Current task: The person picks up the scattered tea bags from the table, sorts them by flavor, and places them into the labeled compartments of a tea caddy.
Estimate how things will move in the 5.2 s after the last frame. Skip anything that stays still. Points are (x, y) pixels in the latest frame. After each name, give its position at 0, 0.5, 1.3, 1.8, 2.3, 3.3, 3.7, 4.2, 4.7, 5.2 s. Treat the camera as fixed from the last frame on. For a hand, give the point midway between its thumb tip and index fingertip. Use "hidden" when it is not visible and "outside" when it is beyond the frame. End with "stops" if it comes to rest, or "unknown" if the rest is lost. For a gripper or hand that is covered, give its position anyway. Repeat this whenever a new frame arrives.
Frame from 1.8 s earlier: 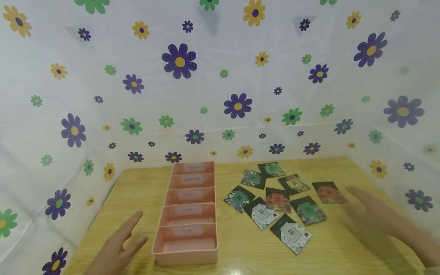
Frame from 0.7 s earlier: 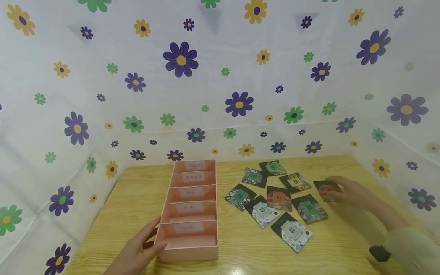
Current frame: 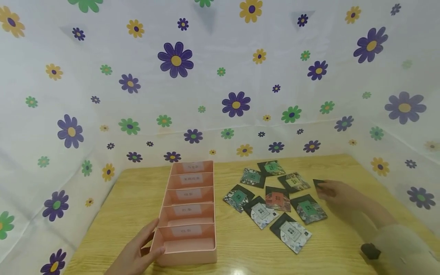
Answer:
red and black tea bag: (327, 189) (325, 189) (327, 191) (325, 190) (326, 191) (339, 190) (317, 184) (281, 189) (242, 191) (219, 193)
right hand: (316, 190) (319, 187) (325, 192) (318, 184) (317, 189) (335, 176) (318, 170) (285, 175) (250, 179) (226, 181)

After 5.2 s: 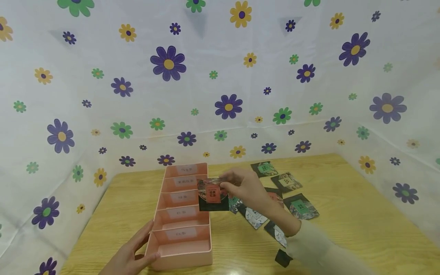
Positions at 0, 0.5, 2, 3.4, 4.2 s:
red and black tea bag: (213, 194) (194, 202) (191, 224) stops
right hand: (220, 181) (205, 195) (203, 222) (271, 184) (264, 198)

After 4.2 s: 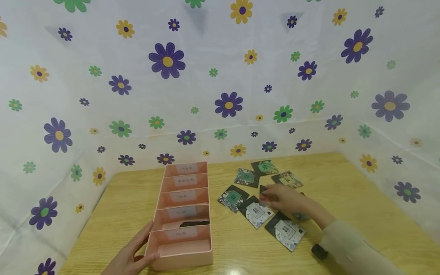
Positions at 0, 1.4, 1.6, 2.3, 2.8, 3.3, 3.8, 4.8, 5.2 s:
red and black tea bag: (270, 197) (269, 194) (269, 194) (273, 196) (276, 191) (273, 188) (245, 191) (193, 205) (195, 221)
right hand: (264, 197) (259, 193) (260, 192) (264, 184) (268, 176) (270, 174) (248, 177) (202, 198) (200, 217)

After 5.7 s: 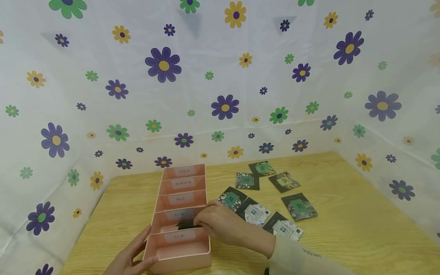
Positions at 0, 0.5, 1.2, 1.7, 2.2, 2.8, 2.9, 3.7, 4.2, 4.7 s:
light green and black tea bag: (262, 169) (262, 169) (262, 169) (262, 169) (259, 168) (259, 169) (259, 169) (267, 164) (262, 163) (235, 157)
right hand: (198, 222) (213, 201) (259, 161) (268, 161) (266, 170) (267, 170) (267, 170) (271, 158) (268, 155) (243, 148)

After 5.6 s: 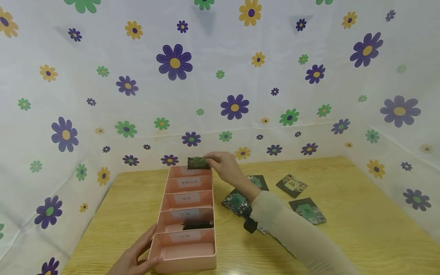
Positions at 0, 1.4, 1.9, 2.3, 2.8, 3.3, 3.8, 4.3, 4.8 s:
right hand: (207, 159) (209, 172) (239, 164) (268, 162) (297, 172) (299, 179) (295, 187) (293, 183) (295, 180)

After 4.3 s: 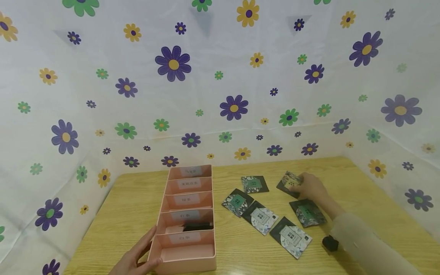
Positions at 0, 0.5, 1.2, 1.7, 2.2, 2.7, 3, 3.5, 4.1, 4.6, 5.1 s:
yellow and black tea bag: (291, 184) (292, 183) (293, 180) (284, 179) (270, 178) (248, 174) (236, 170) (217, 163) (203, 161) (197, 169) hidden
right hand: (293, 183) (295, 181) (298, 174) (290, 170) (277, 168) (256, 163) (244, 160) (228, 154) (214, 154) (206, 164) (204, 172)

